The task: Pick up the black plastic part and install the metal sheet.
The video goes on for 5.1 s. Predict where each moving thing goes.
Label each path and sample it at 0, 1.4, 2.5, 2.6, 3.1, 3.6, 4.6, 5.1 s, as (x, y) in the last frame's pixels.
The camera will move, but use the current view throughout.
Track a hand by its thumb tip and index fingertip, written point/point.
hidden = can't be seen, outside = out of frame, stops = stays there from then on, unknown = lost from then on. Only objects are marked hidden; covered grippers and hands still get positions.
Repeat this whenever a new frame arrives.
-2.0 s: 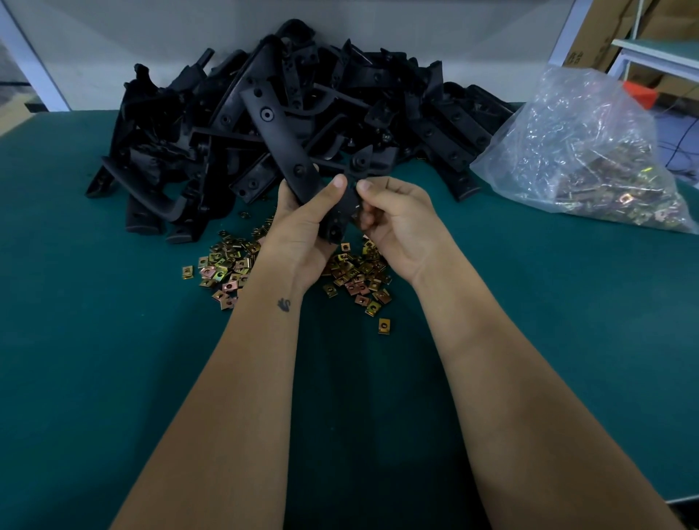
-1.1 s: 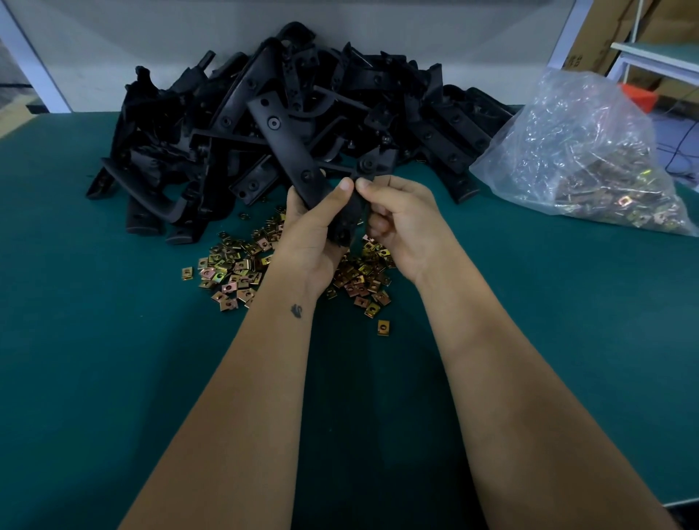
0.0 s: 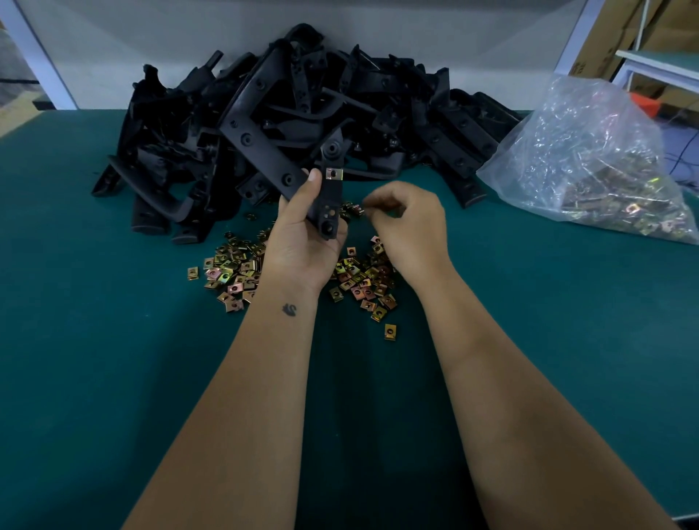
black plastic bracket: (286, 176) (264, 178) (291, 174) (291, 173) (291, 170) (292, 171) (300, 166) (304, 166)
brass-colored metal clip: (334, 174) (312, 168) (344, 162) (342, 161) (347, 162) (349, 166) (360, 165) (366, 168)
brass-colored metal clip: hidden (355, 207) (363, 182) (364, 191) (356, 203) (354, 203) hidden hidden
left hand: (322, 176)/(317, 182) (302, 172)/(298, 178) (332, 181)/(325, 174) (329, 180)/(324, 173) (334, 181)/(323, 166) (336, 184)/(324, 164) (343, 182)/(330, 162) (349, 183)/(341, 167)
right hand: (368, 210)/(361, 200) (358, 216)/(354, 208) (365, 194)/(366, 177) (363, 199)/(366, 171) (354, 203)/(358, 172) (353, 204)/(353, 176) (348, 203)/(358, 181) (352, 203)/(364, 180)

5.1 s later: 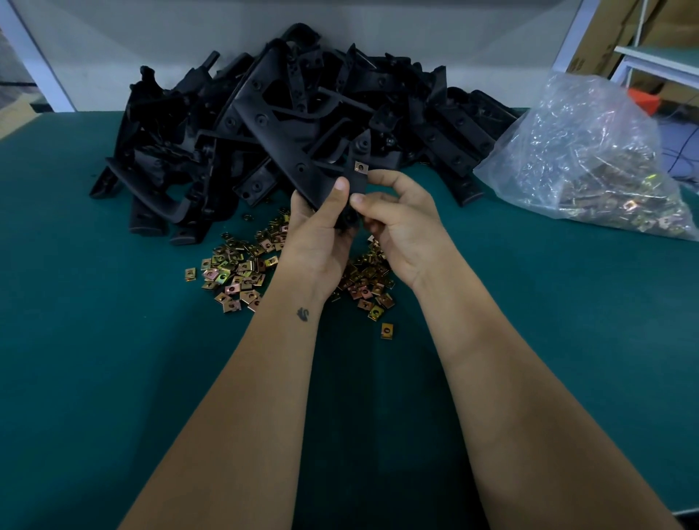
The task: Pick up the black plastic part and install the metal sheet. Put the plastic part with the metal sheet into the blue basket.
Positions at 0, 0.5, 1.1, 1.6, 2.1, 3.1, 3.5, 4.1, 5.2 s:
black plastic bracket: (300, 166) (282, 190) (290, 186) (287, 187) (294, 187) (385, 181) (635, 227) outside hidden
brass-colored metal clip: (362, 167) (331, 147) (346, 148) (341, 151) (355, 148) hidden hidden hidden hidden
brass-colored metal clip: hidden (354, 177) (363, 183) (359, 185) (360, 173) (442, 146) hidden hidden hidden
left hand: (345, 182)/(337, 167) (330, 189)/(326, 177) (340, 193)/(337, 187) (334, 193)/(346, 183) (338, 201)/(360, 192) (389, 179)/(379, 184) (592, 212)/(588, 214) outside (492, 246)/(513, 242)
right hand: (349, 203)/(360, 180) (338, 192)/(345, 197) (348, 182)/(359, 208) (341, 187)/(357, 206) (345, 181)/(356, 182) (411, 185)/(410, 177) (652, 236)/(661, 247) outside (518, 189)/(515, 170)

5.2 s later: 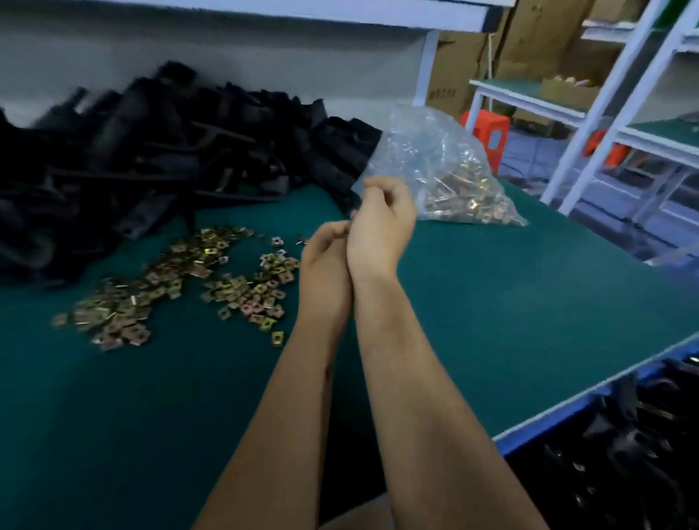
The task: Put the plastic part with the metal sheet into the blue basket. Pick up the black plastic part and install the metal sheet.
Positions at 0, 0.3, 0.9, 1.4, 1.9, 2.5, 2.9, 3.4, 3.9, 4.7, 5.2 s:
black plastic bracket: (328, 173) (328, 173) (327, 178) (334, 210) (250, 205) (163, 163) (134, 193) (118, 198) (170, 195) (208, 205) (210, 202)
brass-colored metal clip: hidden hidden hidden hidden hidden hidden hidden (250, 209) (242, 204) (219, 216) (215, 215)
left hand: (355, 249)/(366, 243) (253, 242)/(272, 239) (249, 239)/(268, 235) (243, 239)/(260, 231) (177, 193)/(200, 195) (205, 215)/(198, 203) (191, 224)/(178, 205) (187, 209)/(168, 211) (208, 223)/(125, 197) (209, 217)/(221, 212) (206, 214)/(213, 207)
right hand: (368, 199)/(360, 184) (276, 201)/(261, 191) (331, 212)/(341, 201) (368, 213)/(376, 204) (310, 197)/(313, 182) (289, 206)/(280, 194) (263, 232)/(256, 228) (253, 213)/(250, 205) (248, 211)/(237, 197) (227, 216)/(217, 212) (223, 223)/(214, 211)

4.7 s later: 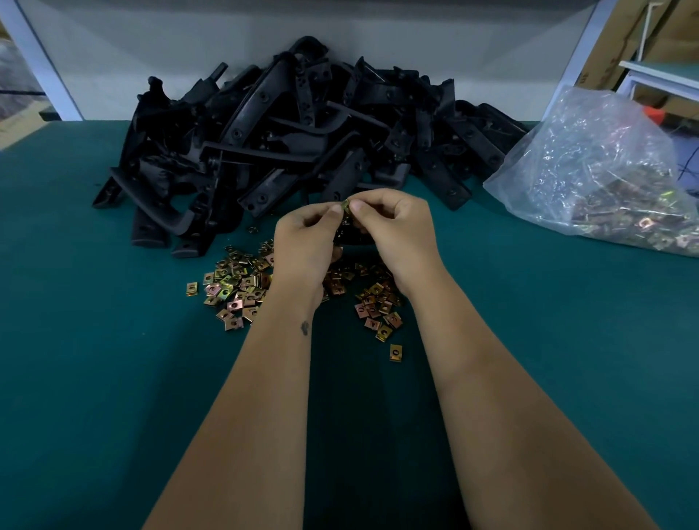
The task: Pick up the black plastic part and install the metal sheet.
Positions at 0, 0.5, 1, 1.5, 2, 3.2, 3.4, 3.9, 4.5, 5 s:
black plastic bracket: (336, 191) (340, 189) (348, 185) (244, 151) (250, 152) (291, 186) (292, 186) (289, 185) (297, 180) (296, 178)
brass-colored metal clip: (346, 204) (343, 203) (365, 190) hidden hidden hidden hidden hidden hidden hidden
brass-colored metal clip: hidden hidden hidden hidden (346, 213) (359, 189) (364, 186) (366, 186) (373, 191) (368, 187)
left hand: (335, 204)/(349, 200) (333, 200)/(343, 195) (329, 203)/(337, 187) (257, 176)/(246, 162) (283, 178)/(272, 152) (342, 198)/(345, 188) (347, 201)/(348, 189) (343, 198)/(343, 185) (353, 205)/(355, 189) (354, 201)/(354, 185)
right hand: (354, 206)/(347, 200) (349, 212)/(342, 199) (374, 199)/(365, 184) (352, 228)/(346, 232) (346, 212)/(347, 200) (363, 196)/(363, 184) (366, 193)/(367, 183) (367, 194)/(368, 184) (359, 196)/(355, 195) (354, 189)/(347, 194)

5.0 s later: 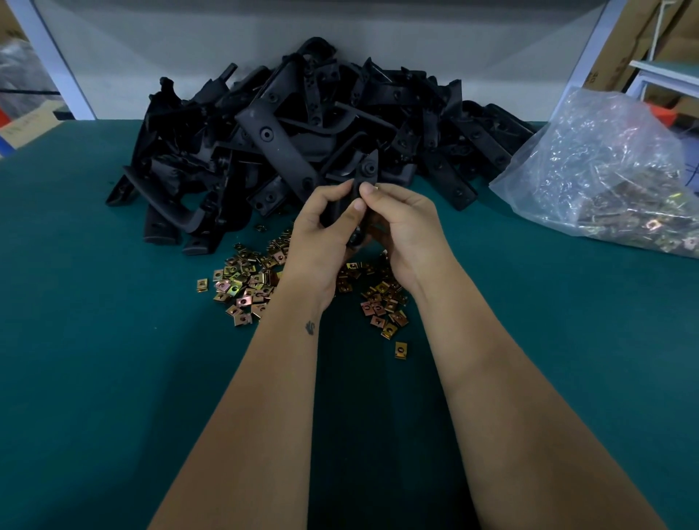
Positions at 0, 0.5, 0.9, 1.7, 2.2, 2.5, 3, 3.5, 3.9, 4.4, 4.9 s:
black plastic bracket: (305, 178) (292, 181) (303, 180) (216, 203) (235, 194) (237, 195) (254, 188) (265, 187) (276, 183) (276, 176) (287, 179)
brass-colored metal clip: (375, 187) (357, 181) (367, 188) (245, 157) (283, 159) (286, 162) (308, 164) (319, 168) (327, 162) (331, 159) (342, 165)
brass-colored metal clip: hidden hidden hidden hidden hidden (349, 225) (366, 193) (365, 191) (361, 191) (349, 199) (355, 200)
left hand: (361, 201)/(361, 185) (358, 206)/(351, 181) (366, 214)/(363, 187) (268, 181)/(254, 171) (299, 184)/(288, 173) (300, 187)/(290, 175) (318, 190)/(304, 175) (327, 192)/(315, 174) (326, 203)/(325, 173) (329, 204)/(324, 157) (340, 208)/(337, 162)
right hand: (361, 189)/(354, 194) (344, 183)/(349, 197) (349, 186)/(357, 215) (319, 248)/(310, 233) (330, 256)/(335, 253) (344, 235)/(339, 219) (376, 194)/(373, 183) (362, 203)/(361, 190) (363, 198)/(357, 182) (349, 203)/(344, 201) (355, 202)/(352, 202)

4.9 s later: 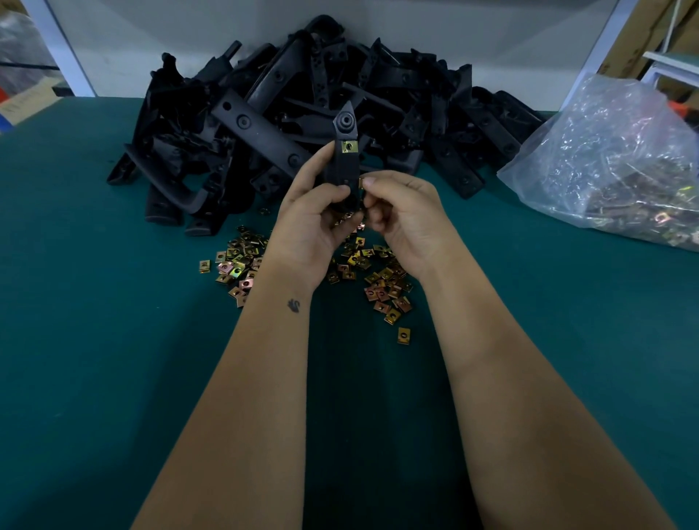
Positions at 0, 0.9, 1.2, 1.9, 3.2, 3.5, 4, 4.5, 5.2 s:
black plastic bracket: (293, 160) (302, 162) (305, 167) (280, 171) (288, 184) (293, 179) (296, 178) (334, 172) (663, 228)
brass-colored metal clip: (349, 146) (361, 152) (362, 153) (342, 146) (339, 147) (349, 152) (347, 144) (352, 111) outside
brass-colored metal clip: (362, 184) (367, 189) (363, 186) (354, 179) (364, 175) (372, 182) (372, 174) (382, 125) outside
left hand: (345, 192)/(344, 143) (357, 196)/(350, 152) (364, 197)/(356, 155) (338, 188)/(336, 152) (329, 174)/(336, 160) (341, 179)/(349, 164) (337, 182)/(341, 168) (359, 195)/(370, 167) (585, 240)/(561, 214)
right hand: (361, 185)/(358, 185) (364, 192)/(364, 195) (364, 190)/(370, 198) (355, 178)/(353, 188) (351, 182)/(361, 173) (349, 179)/(357, 148) (353, 176)/(365, 138) (370, 176)/(365, 172) (621, 232)/(634, 259)

